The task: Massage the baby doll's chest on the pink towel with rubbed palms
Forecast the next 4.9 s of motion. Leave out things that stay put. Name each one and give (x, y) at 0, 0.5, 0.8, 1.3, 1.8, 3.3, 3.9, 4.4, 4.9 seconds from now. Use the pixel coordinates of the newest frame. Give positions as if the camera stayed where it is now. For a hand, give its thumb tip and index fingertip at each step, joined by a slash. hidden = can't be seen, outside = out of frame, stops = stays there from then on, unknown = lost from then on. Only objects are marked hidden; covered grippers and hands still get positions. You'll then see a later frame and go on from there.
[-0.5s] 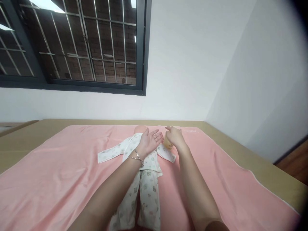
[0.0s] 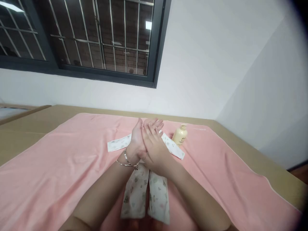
left hand: (142, 119)/(158, 117) (146, 125)/(156, 120) (137, 120)/(148, 117) (144, 122)/(153, 121) (150, 123)/(159, 120) (143, 132)/(146, 131) (144, 132)/(146, 131) (141, 138)/(142, 137) (149, 139)/(151, 136)
right hand: (136, 150)/(141, 128) (144, 130)/(145, 116) (128, 150)/(134, 126) (141, 138)/(142, 122) (144, 135)/(141, 122) (144, 142)/(146, 133) (147, 138)/(148, 131) (142, 142)/(141, 135) unknown

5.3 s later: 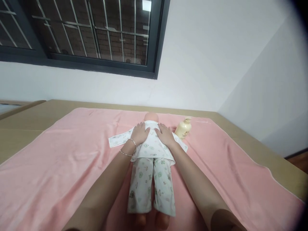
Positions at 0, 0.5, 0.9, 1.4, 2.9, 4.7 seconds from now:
left hand: (149, 129)/(146, 125) (150, 130)/(149, 127) (151, 137)/(147, 128) (148, 127)/(144, 123) (150, 138)/(147, 128) (154, 129)/(152, 125)
right hand: (156, 129)/(158, 124) (153, 131)/(151, 128) (153, 136)/(155, 128) (156, 128)/(158, 123) (155, 131)/(157, 126) (154, 130)/(155, 125)

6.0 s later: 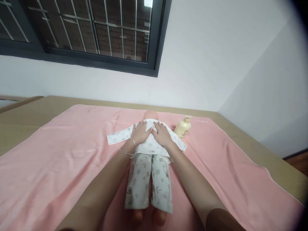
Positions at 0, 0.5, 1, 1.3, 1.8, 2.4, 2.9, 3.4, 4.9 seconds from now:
left hand: (152, 127)/(147, 122) (152, 127)/(147, 122) (152, 126)/(151, 124) (151, 127)/(149, 122) (150, 128)/(150, 123) (149, 133)/(150, 124) (150, 127)/(144, 121) (152, 138)/(150, 129) (152, 128)/(153, 125)
right hand: (152, 129)/(154, 122) (152, 129)/(154, 122) (152, 128)/(151, 125) (151, 126)/(152, 123) (151, 132)/(151, 125) (154, 130)/(153, 125) (155, 125)/(157, 121) (153, 138)/(149, 128) (153, 130)/(149, 128)

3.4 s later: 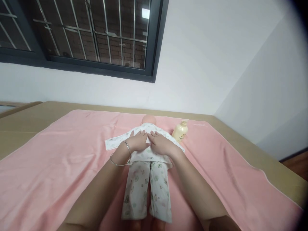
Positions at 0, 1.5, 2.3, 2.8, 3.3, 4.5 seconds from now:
left hand: (150, 142)/(148, 133) (150, 132)/(151, 129) (147, 142)/(151, 132) (148, 131)/(145, 126) (152, 138)/(156, 135) (148, 137)/(149, 131)
right hand: (151, 143)/(147, 133) (151, 135)/(147, 132) (149, 145)/(148, 132) (151, 132)/(153, 126) (152, 140)/(148, 137) (151, 137)/(147, 134)

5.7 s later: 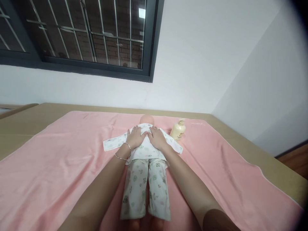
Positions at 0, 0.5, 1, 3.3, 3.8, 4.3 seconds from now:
left hand: (146, 131)/(142, 127) (135, 127)/(130, 118) (136, 125)/(131, 117) unknown
right hand: (148, 132)/(149, 127) (153, 127)/(154, 119) (144, 135)/(145, 126) (130, 167)/(113, 161) (140, 152)/(130, 145) (174, 122)/(169, 115)

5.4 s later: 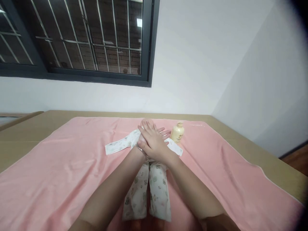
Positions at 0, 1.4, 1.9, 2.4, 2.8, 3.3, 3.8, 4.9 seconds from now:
right hand: (137, 140)/(137, 126) (139, 144)/(139, 124) (136, 147)/(134, 130) (140, 137)/(137, 124) (140, 141)/(138, 134) (147, 137)/(152, 131) (146, 136)/(144, 131) (140, 146)/(134, 138)

